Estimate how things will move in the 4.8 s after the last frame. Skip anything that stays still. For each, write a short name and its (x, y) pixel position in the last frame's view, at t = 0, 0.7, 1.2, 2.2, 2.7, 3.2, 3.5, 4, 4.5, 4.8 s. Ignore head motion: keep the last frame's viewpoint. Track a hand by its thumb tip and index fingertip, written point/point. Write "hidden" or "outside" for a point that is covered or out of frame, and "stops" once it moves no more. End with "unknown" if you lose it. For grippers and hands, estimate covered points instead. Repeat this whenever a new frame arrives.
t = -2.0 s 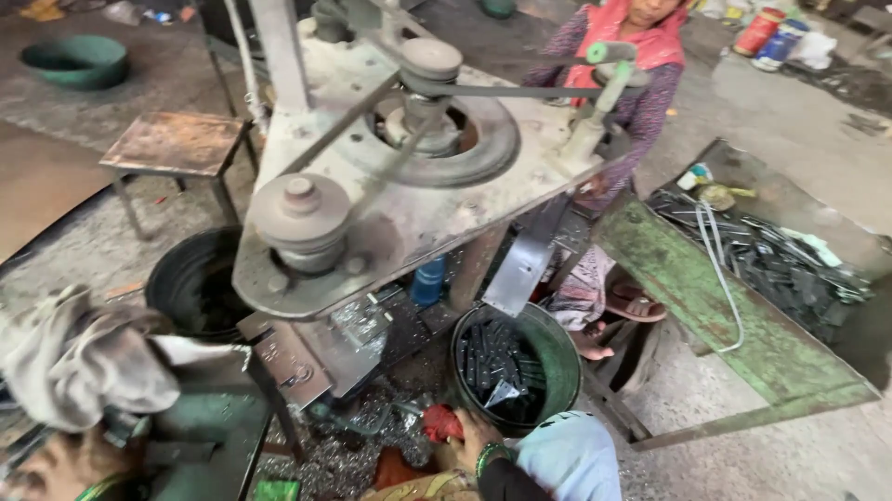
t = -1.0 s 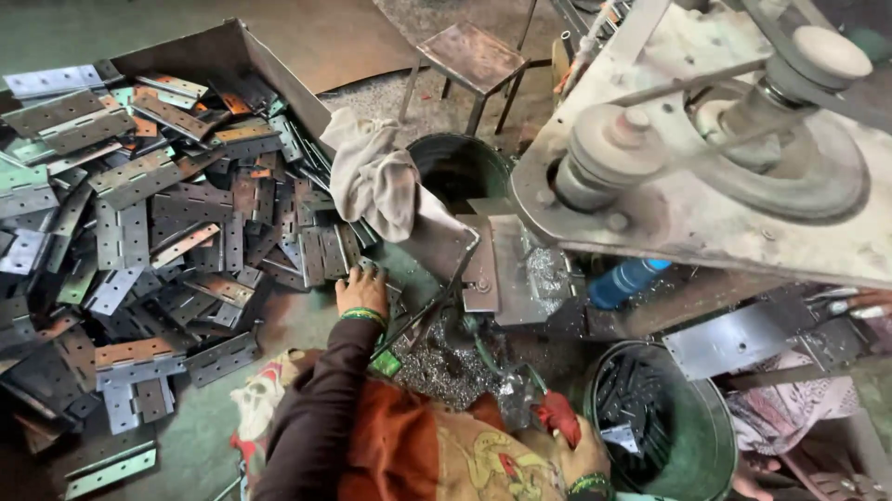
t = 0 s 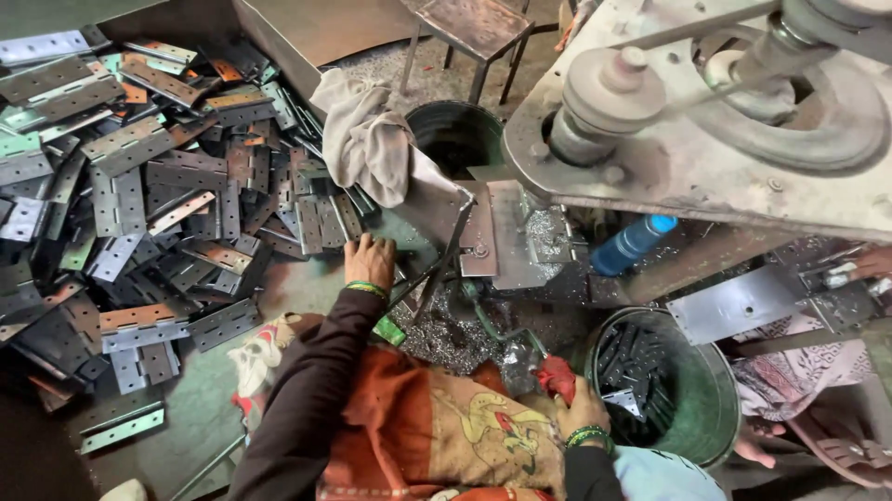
drill feed lever with red cloth-wrapped handle: (552, 373) (547, 371) (547, 371) (555, 363) (548, 370) (548, 370) (562, 346) (555, 367) (547, 371) (559, 353)
steel hinge: (386, 264) (420, 281) (503, 259) (504, 246) (510, 251) (509, 238) (507, 231) (506, 224) (499, 209) (506, 228)
left hand: (388, 255)/(390, 249) (419, 296)/(422, 286) (486, 275)/(506, 263) (517, 280)/(501, 250) (508, 282)/(503, 257) (503, 259)/(503, 234) (497, 256)/(500, 229) (501, 240)/(504, 218) (502, 233)/(498, 207) (522, 257)/(503, 223)
right hand: (557, 398)/(575, 378) (552, 396)/(571, 376) (552, 396)/(569, 374) (549, 383)/(575, 357) (541, 386)/(565, 356) (556, 382)/(568, 351) (557, 365)/(581, 342) (543, 384)/(571, 352) (538, 394)/(562, 360) (555, 375)/(578, 338)

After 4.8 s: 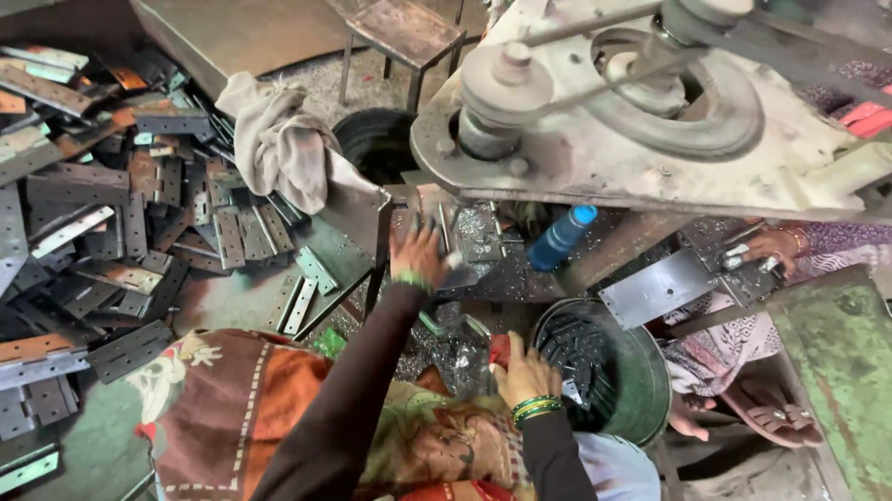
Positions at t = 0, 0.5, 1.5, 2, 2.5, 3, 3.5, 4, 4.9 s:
drill feed lever with red cloth-wrapped handle: (498, 348) (486, 361) (489, 365) (490, 365) (503, 344) (505, 331) (503, 358) (500, 365) (505, 339)
steel hinge: (439, 230) (436, 269) (446, 254) (441, 259) (446, 248) (447, 252) (446, 249) (444, 249) (442, 230)
left hand: (456, 257)/(436, 224) (423, 284)/(440, 266) (453, 276)/(447, 243) (457, 288)/(439, 244) (463, 269)/(437, 238) (444, 273)/(441, 254) (449, 275)/(441, 257) (446, 274)/(445, 254) (441, 262)/(439, 232)
right hand: (495, 370)/(515, 331) (484, 381)/(504, 356) (486, 386)/(506, 359) (488, 389)/(507, 362) (502, 364)/(525, 340) (503, 347)/(528, 331) (498, 377)/(522, 348) (490, 382)/(513, 350) (501, 360)/(524, 332)

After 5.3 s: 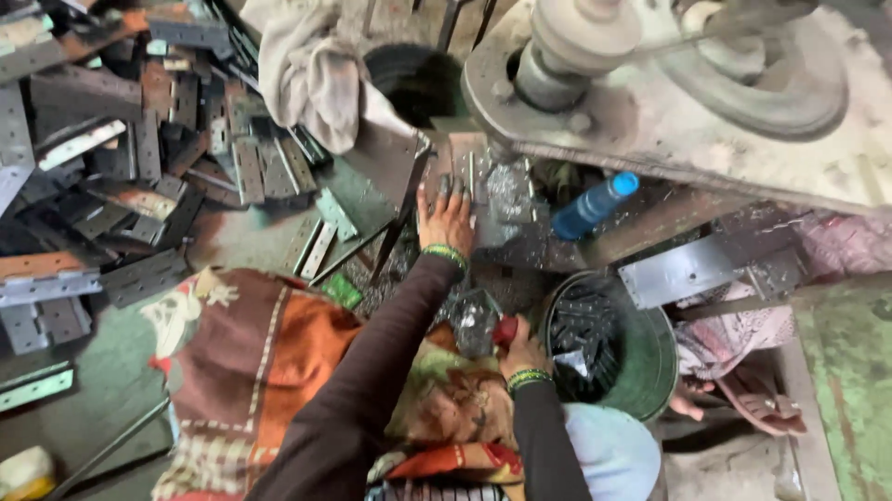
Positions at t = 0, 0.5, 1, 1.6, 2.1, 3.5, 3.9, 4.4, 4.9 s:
drill feed lever with red cloth-wrapped handle: (505, 330) (502, 329) (500, 331) (499, 330) (503, 333) (515, 313) (510, 327) (503, 332) (514, 317)
steel hinge: (468, 182) (465, 172) (457, 160) hidden hidden hidden hidden hidden hidden
steel hinge: (312, 250) (312, 250) (312, 250) (314, 234) (312, 222) (472, 210) (471, 202) (473, 204) (471, 194)
left hand: (463, 221)/(463, 189) (466, 210)/(464, 182) (478, 212)/(459, 179) (330, 253)/(295, 216) (315, 232)/(309, 226) (469, 238)/(458, 212) (474, 234)/(462, 201) (478, 235)/(465, 200) (465, 218)/(465, 192)
right hand: (498, 349)/(521, 314) (491, 348)/(517, 316) (491, 346)/(518, 311) (496, 351)/(517, 323) (501, 353)/(520, 325) (510, 333)/(535, 319) (500, 336)/(527, 321) (499, 351)/(522, 319) (508, 338)/(533, 309)

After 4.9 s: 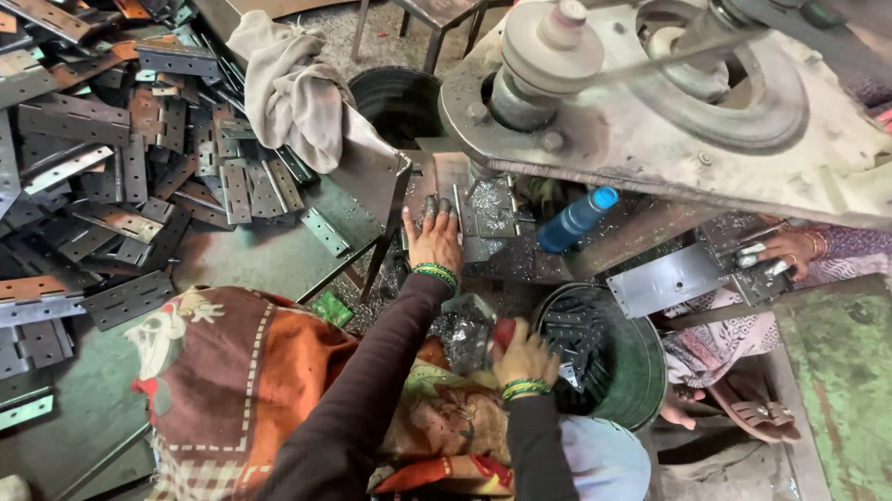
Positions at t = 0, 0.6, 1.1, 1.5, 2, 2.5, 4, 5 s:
drill feed lever with red cloth-wrapped handle: (502, 331) (505, 326) (509, 318) (493, 349) (496, 337) (484, 341) (496, 345) (508, 312)
steel hinge: (454, 212) (456, 199) (455, 188) (452, 182) (462, 260) (453, 201) (458, 223) (458, 210)
left hand: (451, 235)/(450, 210) (453, 223)/(449, 200) (450, 210)/(450, 187) (456, 207)/(451, 181) (457, 287)/(449, 260) (459, 226)/(449, 202) (459, 250)/(450, 225) (453, 245)/(452, 221)
right hand: (496, 353)/(520, 323) (498, 348)/(524, 323) (502, 339)/(528, 319) (491, 368)/(510, 335) (489, 355)/(512, 328) (484, 361)/(503, 337) (491, 353)/(514, 332) (504, 326)/(528, 309)

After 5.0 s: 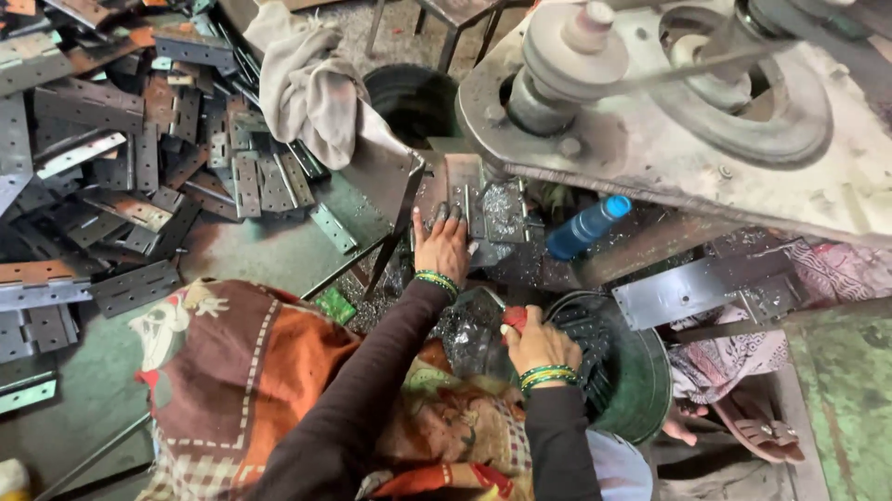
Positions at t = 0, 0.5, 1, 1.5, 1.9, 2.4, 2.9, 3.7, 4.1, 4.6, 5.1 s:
drill feed lever with red cloth-wrapped handle: (513, 317) (510, 339) (497, 349) (496, 349) (511, 324) (500, 343) (491, 347) (502, 352) stops
steel hinge: (467, 213) (468, 212) (466, 212) (464, 199) (464, 191) (463, 186) hidden hidden hidden hidden hidden
greenish steel hinge: (333, 228) (333, 228) (333, 228) (333, 228) (333, 228) (333, 228) (333, 228) (344, 227) (346, 230) (352, 234) (346, 224)
left hand: (461, 248)/(461, 224) (462, 248)/(463, 224) (459, 249)/(459, 226) (452, 233)/(457, 207) (453, 233)/(458, 205) (458, 239)/(456, 228) (443, 266)/(450, 239) (352, 238)/(346, 216) (351, 231)/(344, 220) (355, 239)/(352, 217) (350, 237)/(342, 221)
right hand: (508, 332)/(533, 316) (500, 350)/(525, 328) (489, 363)/(515, 338) (486, 361)/(513, 334) (505, 344)/(531, 322) (496, 363)/(518, 329) (486, 363)/(508, 335) (494, 369)/(517, 340) stops

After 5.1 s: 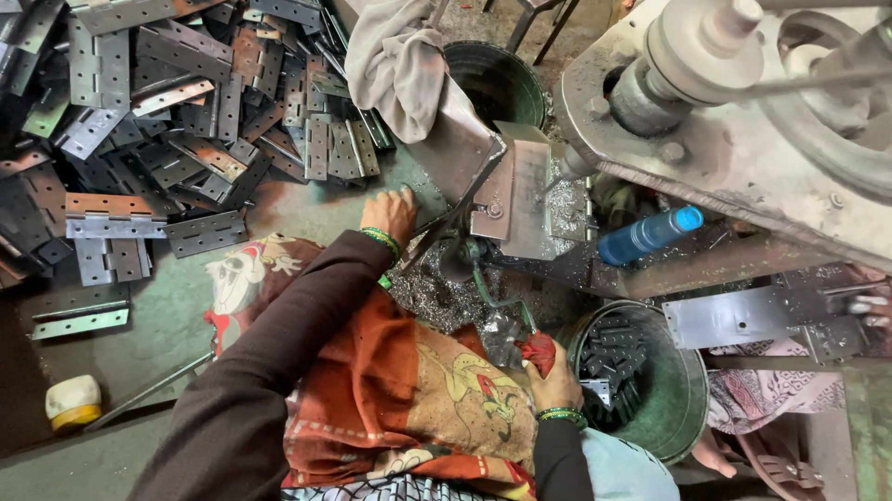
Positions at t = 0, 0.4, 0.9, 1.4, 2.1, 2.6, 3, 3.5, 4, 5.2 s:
drill feed lever with red cloth-wrapped handle: (538, 349) (536, 348) (535, 349) (529, 345) (539, 341) (534, 344) (545, 337) (552, 323) (549, 329) (540, 335)
greenish steel hinge: (404, 199) (395, 190) (390, 191) (505, 242) (532, 224) (526, 218) stops
left hand: (402, 212)/(396, 195) (394, 198)/(392, 178) (385, 194)/(375, 187) (496, 237)/(483, 218) (524, 251)/(511, 222) (525, 251)/(514, 218) (521, 247)/(514, 211) (523, 244)/(515, 212) (523, 241)/(515, 208) (512, 244)/(512, 212)
right hand: (526, 365)/(554, 340) (527, 364)/(555, 339) (525, 365)/(554, 339) (519, 363)/(546, 335) (526, 357)/(555, 337) (521, 357)/(548, 340) (531, 347)/(559, 332) (545, 340)/(573, 324) (539, 346)/(568, 325) (533, 351)/(560, 327)

